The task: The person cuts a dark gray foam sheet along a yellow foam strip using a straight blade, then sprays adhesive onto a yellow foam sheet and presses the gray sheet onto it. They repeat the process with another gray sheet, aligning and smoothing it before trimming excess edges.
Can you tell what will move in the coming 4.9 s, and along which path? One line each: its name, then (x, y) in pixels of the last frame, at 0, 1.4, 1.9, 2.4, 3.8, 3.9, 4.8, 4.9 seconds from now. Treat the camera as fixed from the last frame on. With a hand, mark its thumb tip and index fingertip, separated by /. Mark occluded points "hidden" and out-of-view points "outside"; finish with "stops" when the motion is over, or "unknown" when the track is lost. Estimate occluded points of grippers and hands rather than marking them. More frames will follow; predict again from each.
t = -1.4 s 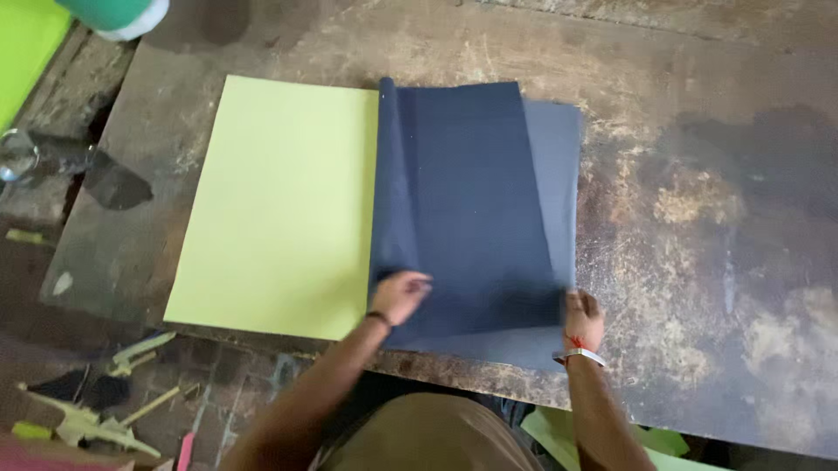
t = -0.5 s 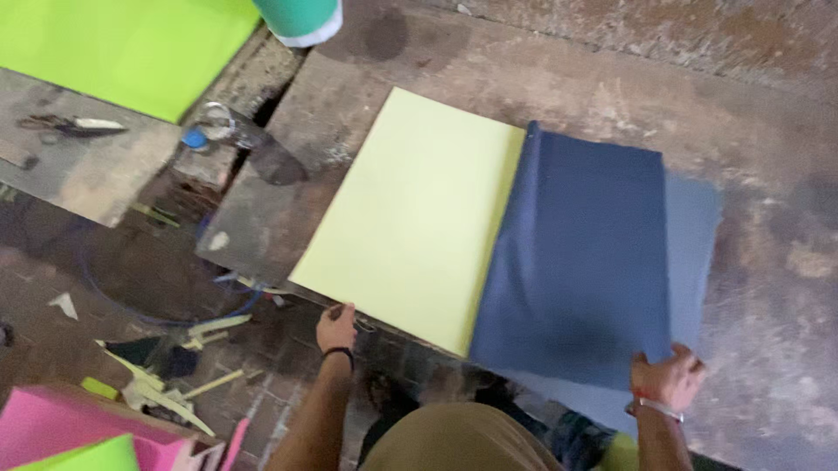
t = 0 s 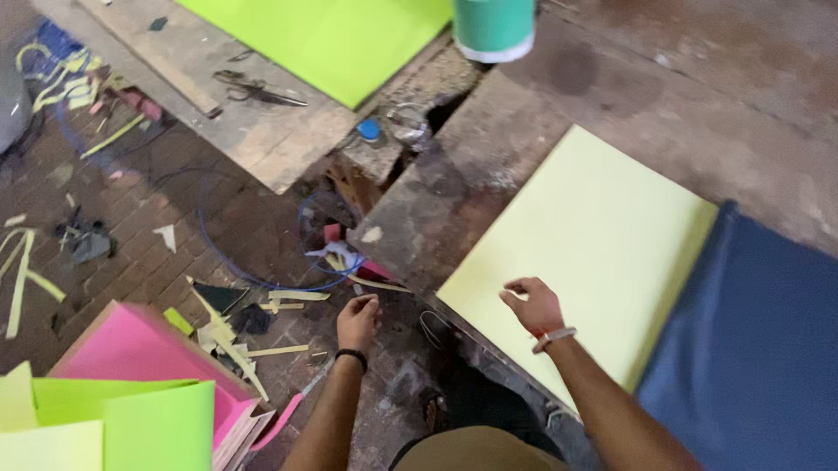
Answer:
metal spray gun: (403, 135) (378, 163) (577, 195) outside (707, 193) (685, 210) (733, 387) (774, 366)
blue air hose: (268, 285) (241, 279) (297, 371) (517, 440) (502, 394) (497, 396) (583, 466) (589, 461)
left hand: (375, 298)/(377, 296) (375, 238)/(372, 248) (505, 363)/(503, 334) (520, 442)/(513, 420) (501, 397)/(484, 397) (494, 401)/(477, 399) (578, 460)/(562, 448) (581, 455)/(564, 442)
right hand: (503, 294)/(509, 287) (363, 169)/(374, 123) (522, 266)/(540, 245) (832, 314)/(828, 309) (700, 240)/(701, 240) (679, 261)/(677, 261) (737, 448)/(737, 451) (761, 425)/(763, 429)

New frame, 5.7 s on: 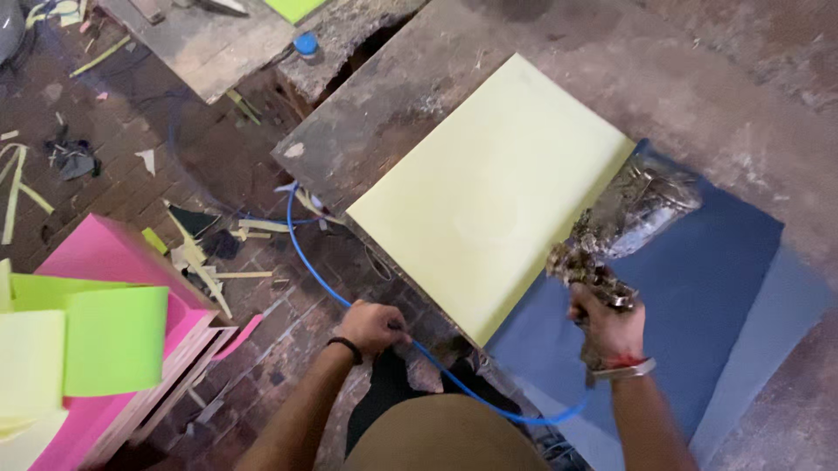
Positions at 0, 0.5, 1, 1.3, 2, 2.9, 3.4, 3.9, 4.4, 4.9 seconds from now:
dark gray sheet: (681, 301) (681, 301) (681, 301) (681, 301) (681, 301) (681, 301) (681, 301) (642, 314) (687, 326) (621, 307)
metal spray gun: (615, 235) (684, 235) (672, 170) (524, 160) (352, 51) (364, 61) (369, 55) stops
blue air hose: (416, 344) (442, 338) (405, 304) (334, 306) (224, 166) (242, 162) (274, 178) stops
left hand: (407, 338)/(397, 327) (436, 333)/(427, 324) (392, 297)/(384, 288) (346, 262)/(340, 263) (309, 111)/(312, 103) (322, 124)/(319, 118) (434, 204)/(440, 196) (601, 386)/(613, 365) (675, 357)/(688, 332) (465, 224)/(470, 210)
right hand: (578, 287)/(582, 285) (643, 287)/(643, 290) (614, 210)/(618, 212) (487, 195)/(490, 196) (306, 85)/(332, 81) (460, 244)/(475, 247) (630, 390)/(658, 400) (655, 384)/(670, 397) (729, 293)/(703, 289) (754, 223)/(736, 211)

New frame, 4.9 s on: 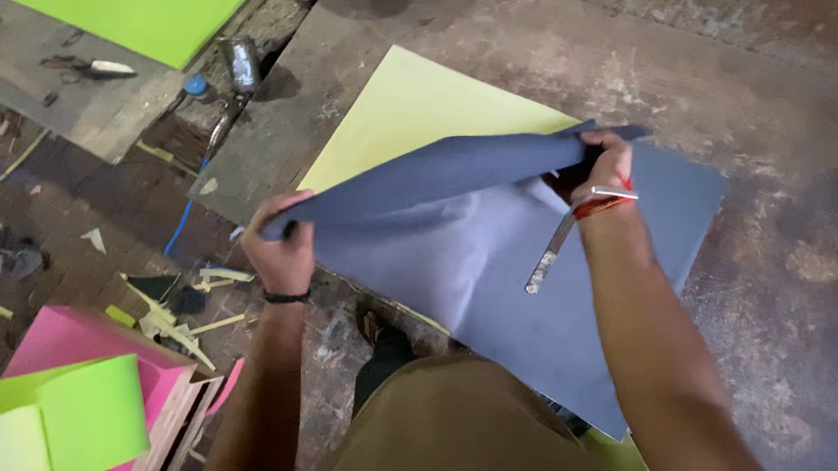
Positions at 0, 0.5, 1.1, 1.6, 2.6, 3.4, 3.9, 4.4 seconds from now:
dark gray sheet: (504, 249) (466, 220) (426, 210) (440, 216) (484, 238) (495, 221) (501, 243) (501, 243)
left hand: (309, 207)/(306, 192) (261, 211)/(251, 207) (290, 226)/(283, 227) (289, 225)/(279, 217) (384, 232)/(383, 204) (427, 122)/(439, 94) (427, 93)/(432, 67) (426, 91)/(427, 67)
right hand: (587, 136)/(575, 130) (492, 63)/(493, 67) (407, 78)/(416, 85) (391, 97)/(405, 101) (361, 140)/(385, 155) (384, 105)/(392, 98) (479, 119)/(510, 100) (540, 136)/(574, 124)

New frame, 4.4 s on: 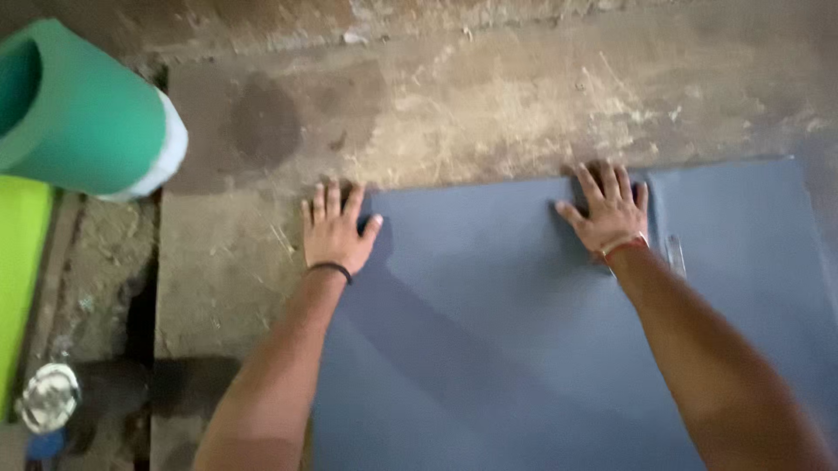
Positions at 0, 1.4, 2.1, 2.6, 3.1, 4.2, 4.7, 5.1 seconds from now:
dark gray sheet: (563, 327) (563, 327) (563, 327) (563, 327) (529, 338) (422, 389) stops
metal spray gun: (76, 396) (76, 396) (76, 396) (76, 396) (76, 396) (76, 396) (73, 383) outside
straight metal blade: (677, 259) (677, 259) (634, 278) (474, 285) (399, 280) hidden hidden hidden
left hand: (377, 218)/(356, 185) outside/(339, 455) (467, 457)/(438, 409) (539, 457)/(522, 407) (489, 421)/(436, 385) (213, 441)/(166, 427) (128, 367)/(23, 357) outside
right hand: (559, 201)/(584, 164) outside/(548, 470) (645, 418)/(705, 396) (587, 438)/(602, 402) outside (364, 449)/(370, 429) (366, 450)/(373, 430) outside/(207, 438)

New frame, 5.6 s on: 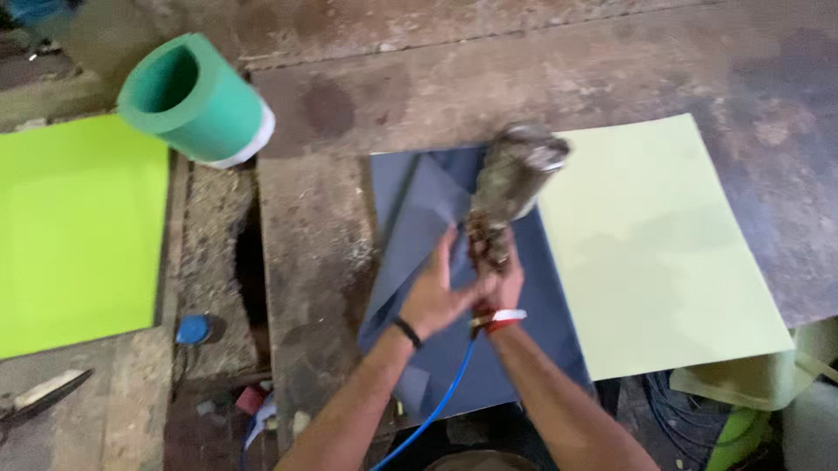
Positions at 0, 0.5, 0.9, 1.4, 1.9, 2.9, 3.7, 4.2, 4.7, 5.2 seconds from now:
metal spray gun: (504, 196) (665, 157) (712, 132) outside outside (715, 323) outside outside outside (817, 267)
blue air hose: (432, 416) (498, 361) (492, 373) (540, 348) (552, 372) (523, 411) (538, 390) (558, 384) (590, 422) (529, 428)
left hand: (490, 285)/(447, 227) (509, 370)/(502, 375) (503, 380)/(496, 388) (552, 356)/(541, 365) (561, 373)/(554, 370) (533, 411)/(521, 397) (540, 395)/(527, 384) (562, 387)/(547, 375) (598, 421)/(583, 400) (541, 414)/(530, 416)
right hand: (483, 247)/(502, 224) (621, 191)/(622, 194) (670, 174)/(673, 173) (790, 184)/(796, 181) (831, 339)/(833, 335) (698, 382)/(700, 354) (789, 317)/(797, 307) (827, 332)/(827, 326) outside (778, 330)/(782, 302)

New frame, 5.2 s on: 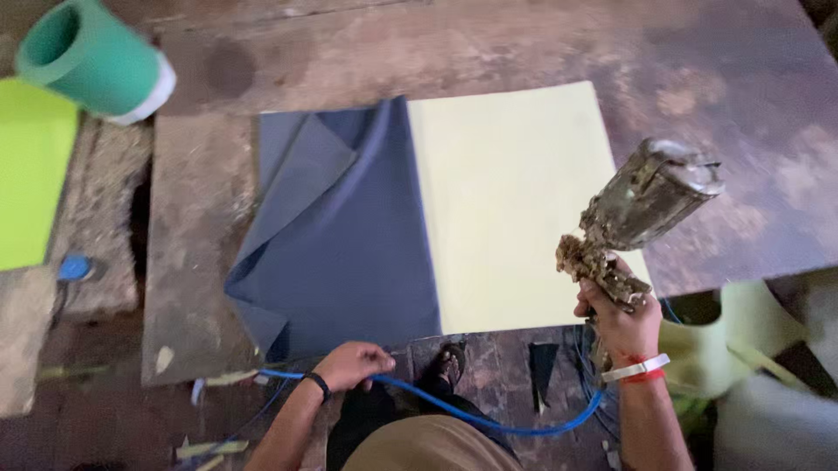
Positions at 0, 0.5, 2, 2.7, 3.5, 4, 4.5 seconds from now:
dark gray sheet: (334, 229) (334, 229) (334, 229) (351, 223) (327, 221) (319, 223) (260, 226)
metal spray gun: (628, 222) (417, 190) (135, 231) stops
blue air hose: (390, 381) (125, 397) outside stops
left hand: (391, 365)/(388, 368) (347, 340)/(342, 294) (226, 280)/(222, 265) (257, 211)/(261, 209) (285, 202)/(283, 184) (291, 191)/(281, 193) (268, 272)/(257, 251)
right hand: (587, 283)/(600, 258) (378, 248)/(396, 225) (289, 311)/(302, 295) (291, 333)/(298, 325) (323, 295)/(322, 265) (350, 307)/(339, 289) (394, 286)/(375, 275)

